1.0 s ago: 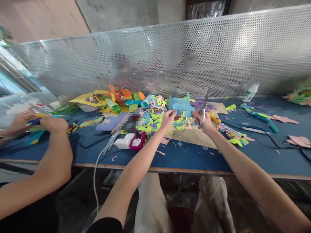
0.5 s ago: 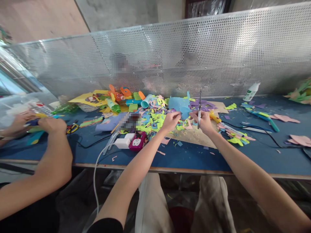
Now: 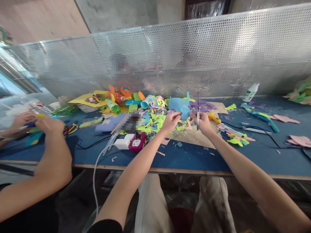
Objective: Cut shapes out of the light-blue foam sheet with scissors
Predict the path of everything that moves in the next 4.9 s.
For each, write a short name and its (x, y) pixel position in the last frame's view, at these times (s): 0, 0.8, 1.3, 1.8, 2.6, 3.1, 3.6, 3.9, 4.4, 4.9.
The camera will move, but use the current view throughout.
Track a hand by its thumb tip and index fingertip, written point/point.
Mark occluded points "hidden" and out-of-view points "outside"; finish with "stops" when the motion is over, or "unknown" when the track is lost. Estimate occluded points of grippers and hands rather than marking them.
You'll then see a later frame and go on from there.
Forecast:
left hand: (182, 116)/(185, 117) (186, 116)/(186, 119) (183, 115)/(184, 116) (184, 117)/(182, 118) (185, 116)/(181, 119) (182, 113)/(182, 114) (185, 116)/(183, 115) (185, 117)/(180, 111) (184, 114)/(183, 116) (182, 112)/(181, 110)
right hand: (190, 114)/(192, 120) (190, 114)/(192, 120) (190, 114)/(192, 120) (191, 114)/(190, 114) (190, 115)/(189, 113) (189, 116)/(188, 114) (189, 116)/(188, 115) (189, 116)/(188, 115) (188, 116)/(188, 119) (188, 116)/(188, 119)

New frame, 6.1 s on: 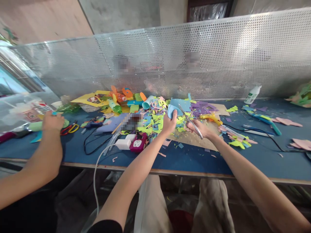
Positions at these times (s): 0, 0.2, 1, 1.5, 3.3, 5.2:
metal scissors: (190, 121) (191, 123) (189, 121) (189, 121) (189, 121) (202, 111)
small light-blue foam piece: (173, 111) (173, 112) (174, 113) (175, 113) (178, 116) (183, 116)
left hand: (177, 111)/(175, 120) (179, 112)/(176, 121) (179, 112)/(178, 121) (180, 113)/(177, 123) (181, 113)/(178, 120) (186, 117)/(184, 125)
right hand: (186, 126)/(189, 130) (186, 127)/(188, 131) (187, 127)/(193, 132) (186, 129)/(190, 131) (187, 127)/(191, 132) (192, 115)/(193, 118)

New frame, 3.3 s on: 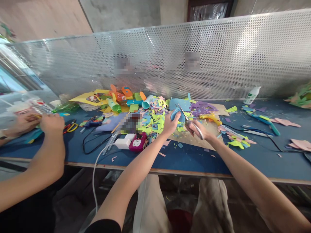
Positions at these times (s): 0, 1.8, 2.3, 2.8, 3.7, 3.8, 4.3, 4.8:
metal scissors: (189, 121) (202, 111) (192, 123) (191, 122) stops
left hand: (180, 113)/(178, 120) (186, 117)/(184, 125) (179, 111)/(179, 119) (182, 113)/(181, 121) stops
right hand: (187, 126)/(191, 132) (192, 115)/(192, 118) (187, 125)/(191, 129) unknown

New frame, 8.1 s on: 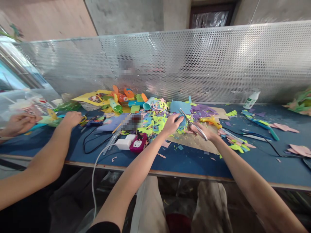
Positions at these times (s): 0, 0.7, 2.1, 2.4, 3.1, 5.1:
metal scissors: hidden (192, 123) hidden hidden (203, 112) (190, 121)
small light-blue foam piece: (181, 120) (181, 119) (188, 117) (190, 121) (188, 119) (182, 118)
left hand: (185, 117)/(182, 123) (185, 117)/(181, 124) (187, 121)/(183, 124) (188, 124)/(185, 126) (185, 121)/(184, 114) (183, 114)/(183, 118)

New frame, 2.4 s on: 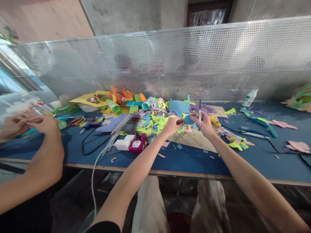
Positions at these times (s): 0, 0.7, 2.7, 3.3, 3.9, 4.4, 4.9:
metal scissors: hidden (201, 111) (188, 120) stops
small light-blue foam piece: (188, 120) (187, 118) (180, 118) (180, 117) (178, 116) (176, 114) (175, 114)
left hand: (186, 123)/(184, 125) (183, 120)/(182, 114) (181, 113)/(181, 117) (182, 114)/(181, 118) (182, 115)/(181, 118) (180, 113)/(181, 116) (180, 112)/(181, 114)

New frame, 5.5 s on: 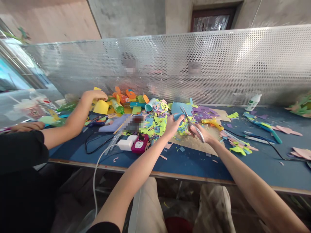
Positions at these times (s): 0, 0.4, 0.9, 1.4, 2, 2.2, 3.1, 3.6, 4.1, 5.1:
metal scissors: (190, 122) (191, 122) (194, 121) (192, 123) (192, 122) (195, 120) (200, 119) (195, 120) (193, 122) (193, 122)
small light-blue foam piece: (179, 116) (180, 118) (179, 117) (179, 117) (180, 118) (179, 117) (187, 122) (185, 120) (184, 118) (187, 118)
left hand: (184, 115)/(184, 122) (186, 117)/(186, 123) (185, 116)/(184, 123) (185, 116)/(184, 123) (186, 117)/(185, 123) (185, 116)/(185, 119) (192, 124)/(190, 123) (186, 116)/(185, 118) (184, 115)/(183, 115) (186, 117)/(186, 118)
right hand: (189, 127)/(193, 133) (191, 127)/(192, 133) (191, 125)/(197, 130) (188, 130)/(193, 131) (188, 127)/(196, 131) (191, 123)/(195, 127) (194, 121)/(197, 121) (193, 125)/(194, 130) (190, 127)/(195, 131) (190, 128)/(193, 131)

